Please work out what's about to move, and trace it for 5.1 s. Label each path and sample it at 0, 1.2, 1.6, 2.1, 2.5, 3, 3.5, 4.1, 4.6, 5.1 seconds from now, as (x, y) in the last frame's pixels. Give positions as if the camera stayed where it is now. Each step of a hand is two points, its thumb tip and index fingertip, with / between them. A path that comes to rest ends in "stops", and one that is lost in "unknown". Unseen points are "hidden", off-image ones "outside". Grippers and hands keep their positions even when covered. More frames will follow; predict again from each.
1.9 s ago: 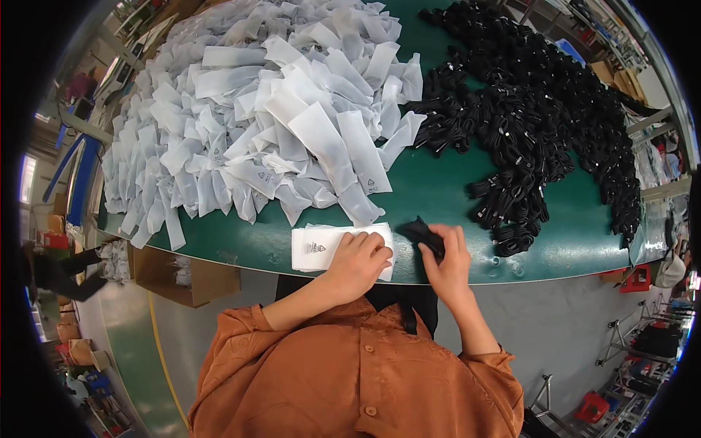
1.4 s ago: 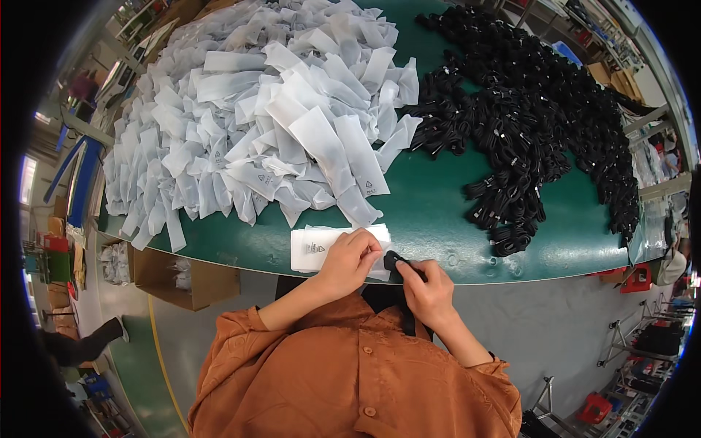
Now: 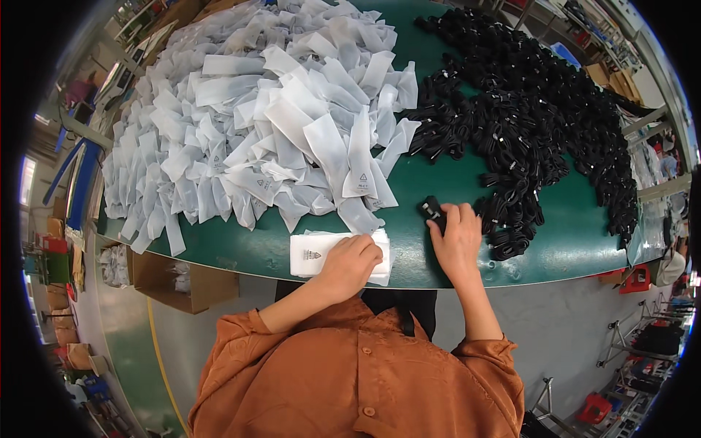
coiled black cable: (435, 214) (399, 276) (397, 271) hidden hidden hidden hidden hidden hidden hidden
coiled black cable: hidden hidden hidden hidden hidden hidden hidden (420, 238) (394, 265) (393, 268)
translucent white bag: (335, 255) (343, 256) (353, 259) (363, 208) hidden hidden hidden hidden hidden hidden
heap of white bagged cables: (261, 120) (261, 120) (261, 120) (261, 120) (250, 98) (261, 95) (258, 118) stops
left hand: (379, 263)/(376, 256) (378, 271)/(378, 270) (377, 255)/(373, 251) (352, 178)/(353, 181) (381, 217)/(393, 186) (375, 150)/(376, 135) (364, 252)/(374, 208) (377, 266)/(374, 254) (367, 254)/(365, 252) (368, 258)/(368, 254)
right hand: (433, 223)/(444, 206) (395, 282)/(393, 266) (392, 277)/(402, 263) (410, 218)/(414, 205) (411, 132)/(414, 112) (434, 145)/(431, 122) (427, 139)/(436, 134) (420, 245)/(427, 234) (404, 272)/(403, 255) (402, 269)/(391, 259)

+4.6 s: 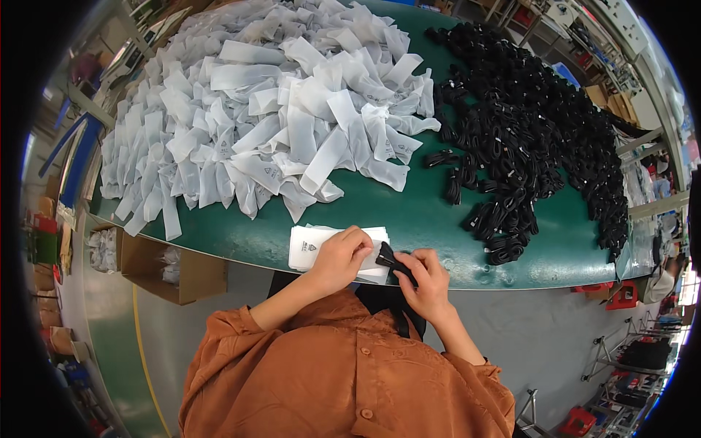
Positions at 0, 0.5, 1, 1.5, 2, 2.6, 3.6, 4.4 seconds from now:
coiled black cable: (394, 263) (392, 266) (414, 248) (425, 256) (399, 265) (397, 253) hidden hidden
coiled black cable: (453, 187) (453, 187) (453, 187) (453, 187) (453, 187) (453, 187) (424, 216) (395, 281)
translucent white bag: (337, 252) (338, 251) (341, 250) (341, 250) (347, 244) (354, 241) (370, 158) (370, 158)
translucent white bag: hidden hidden hidden hidden hidden hidden (333, 254) (346, 243)
left hand: (368, 251)/(365, 248) (369, 254)/(369, 251) (369, 249)/(369, 247) (372, 256)/(369, 253) (373, 258)/(373, 253) (378, 248)/(374, 246) (376, 270)/(378, 261) (372, 266)/(374, 264)
right hand: (402, 270)/(404, 253) (402, 267)/(391, 257) (416, 263)/(419, 246) (425, 262)/(434, 249) (397, 273)/(403, 257) (393, 265)/(405, 244) (427, 230)/(435, 212) (400, 277)/(394, 270)

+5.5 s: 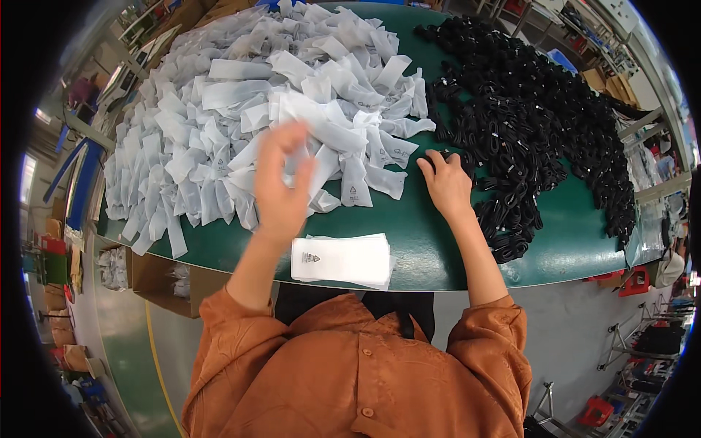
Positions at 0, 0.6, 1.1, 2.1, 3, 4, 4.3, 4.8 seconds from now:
coiled black cable: (437, 159) (405, 258) (398, 282) hidden hidden hidden hidden hidden
coiled black cable: hidden hidden hidden (480, 217) (398, 274) (398, 279) hidden hidden
translucent white bag: (341, 261) (337, 263) (342, 254) (337, 154) (352, 209) (352, 209) (352, 209) (386, 178)
translucent white bag: hidden hidden hidden (338, 261) (336, 263) (357, 247) (365, 244) (343, 190)
left hand: (314, 164)/(306, 141) (371, 267)/(369, 263) (377, 273)/(376, 270) (304, 139)/(303, 122) (368, 267)/(367, 264) (384, 285)/(384, 283) (356, 233)/(350, 235) (316, 137)/(318, 142)
right hand: (425, 162)/(432, 150) (400, 268)/(412, 247) (392, 290)/(394, 273) (464, 214)/(471, 199) (410, 275)/(399, 267) (398, 271)/(402, 264) (404, 253)/(404, 232) (378, 161)/(376, 161)

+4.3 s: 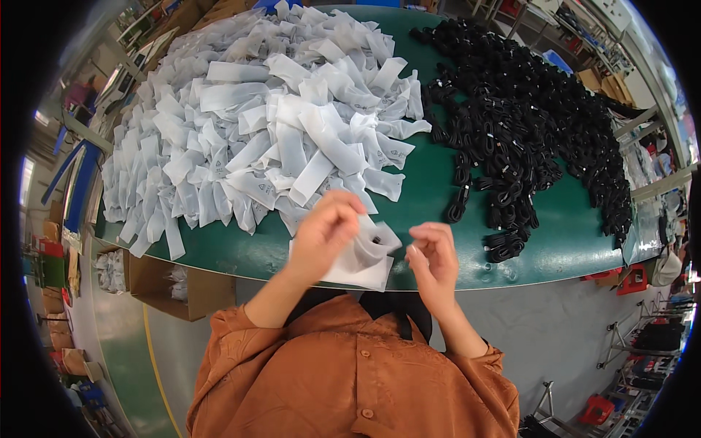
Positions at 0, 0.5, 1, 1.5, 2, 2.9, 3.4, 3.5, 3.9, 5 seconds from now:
coiled black cable: (457, 205) (457, 205) (470, 198) (421, 237) (396, 279) hidden hidden hidden hidden hidden
coiled black cable: (462, 170) (462, 170) (462, 170) (462, 170) (462, 170) (462, 170) (445, 183) (427, 203) (398, 269) (397, 274)
translucent white bag: (357, 197) (391, 176) hidden hidden hidden hidden hidden hidden hidden hidden
translucent white bag: (367, 243) (346, 189) (335, 145) (335, 145) (335, 145) (335, 145) hidden hidden hidden hidden
translucent white bag: hidden (342, 262) (342, 262) (336, 262) (340, 263) (379, 223) (340, 172) stops
translucent white bag: hidden hidden hidden hidden hidden hidden (335, 261) (335, 261) (339, 262) (354, 255)
left hand: (359, 231)/(353, 233) (321, 136)/(324, 142) (354, 245)/(360, 234) (375, 271)/(372, 267) (369, 268)/(368, 264) (367, 201)/(364, 202) (375, 274)/(376, 262) (375, 276)/(375, 268) (368, 263)/(367, 261) (385, 268)/(381, 265)
right hand: (405, 252)/(406, 232) (381, 162)/(379, 162) (457, 188)/(475, 187) (421, 247)/(433, 233) (401, 286)/(401, 270) (404, 244)/(402, 223) (443, 193)/(455, 180) (433, 215)/(439, 201) (417, 271)/(406, 264) (393, 287)/(394, 271)

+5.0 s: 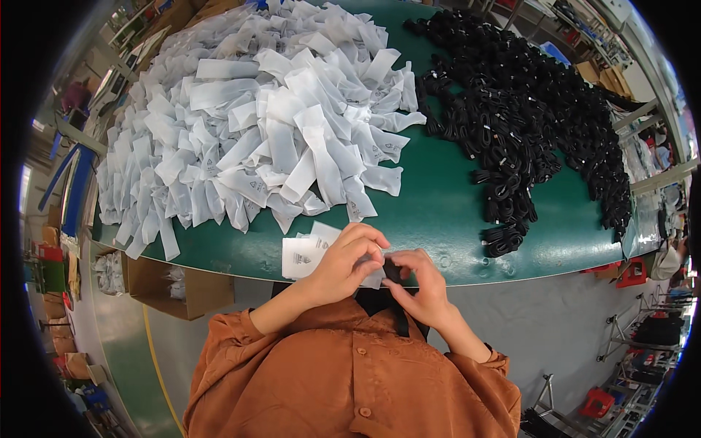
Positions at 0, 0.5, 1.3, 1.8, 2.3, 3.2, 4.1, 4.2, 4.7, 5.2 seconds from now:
coiled black cable: (391, 269) (349, 132) hidden hidden hidden hidden hidden hidden hidden hidden
coiled black cable: (498, 234) (499, 235) (442, 218) (400, 263) (391, 281) hidden hidden hidden hidden hidden
coiled black cable: hidden hidden (477, 211) (477, 211) (477, 211) (481, 215) (386, 274) (389, 277) (388, 263) hidden
translucent white bag: (345, 252) (346, 131) (308, 100) (308, 100) (308, 100) (308, 100) (308, 100) (308, 100) (308, 100) hidden
translucent white bag: hidden hidden (337, 257) (328, 258) (335, 255) (293, 112) (300, 130) stops
translucent white bag: hidden hidden hidden hidden hidden (333, 255) (333, 260) (336, 257) (353, 257) (356, 123)
left hand: (378, 264)/(374, 260) (329, 110)/(339, 113) (348, 228)/(352, 217) (365, 264)/(362, 261) (367, 270)/(366, 266) (313, 142)/(304, 122) (363, 265)/(363, 262) (367, 270)/(367, 268) (371, 254)/(370, 250) (328, 188)/(327, 167)
right hand: (387, 282)/(387, 267) (493, 228)/(509, 221) (443, 229)/(449, 208) (405, 271)/(407, 249) (395, 277)/(388, 274) (476, 220)/(488, 214) (395, 285)/(388, 266) (393, 287)/(384, 269) (380, 278)/(387, 261) (485, 182)/(489, 163)

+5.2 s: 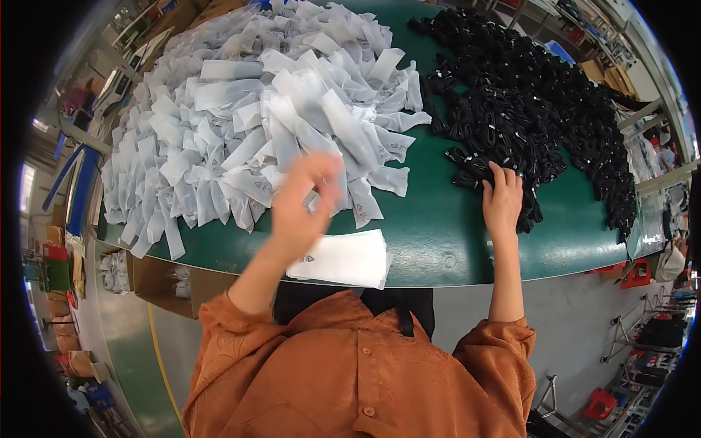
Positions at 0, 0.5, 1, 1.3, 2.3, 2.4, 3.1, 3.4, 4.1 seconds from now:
coiled black cable: (490, 172) (405, 264) (401, 280) (401, 259) hidden hidden hidden hidden hidden
coiled black cable: (469, 182) (469, 182) (469, 182) (469, 182) (446, 212) (429, 231) (400, 280) hidden hidden
coiled black cable: hidden (463, 160) (463, 160) (463, 160) (463, 160) (463, 160) (463, 160) (463, 160) (452, 189)
translucent white bag: (340, 258) (334, 259) (344, 248) (343, 241) (344, 135) stops
translucent white bag: hidden hidden hidden hidden (335, 258) (334, 259) (342, 256) (348, 262) (336, 148)
left hand: (333, 189)/(332, 168) (367, 266)/(365, 264) (377, 273)/(375, 270) (380, 256)/(377, 253) (374, 274)/(376, 264) (374, 274)/(376, 267) (378, 272)/(376, 271) (382, 253)/(377, 251) (378, 274)/(378, 265)
right hand: (490, 182)/(494, 163) (419, 264)/(409, 254) (401, 282)/(394, 279) (408, 277)/(399, 268) (447, 220)/(454, 206) (431, 241)/(436, 224) (397, 286)/(396, 267) (391, 271)/(394, 251) (450, 194)/(459, 174)

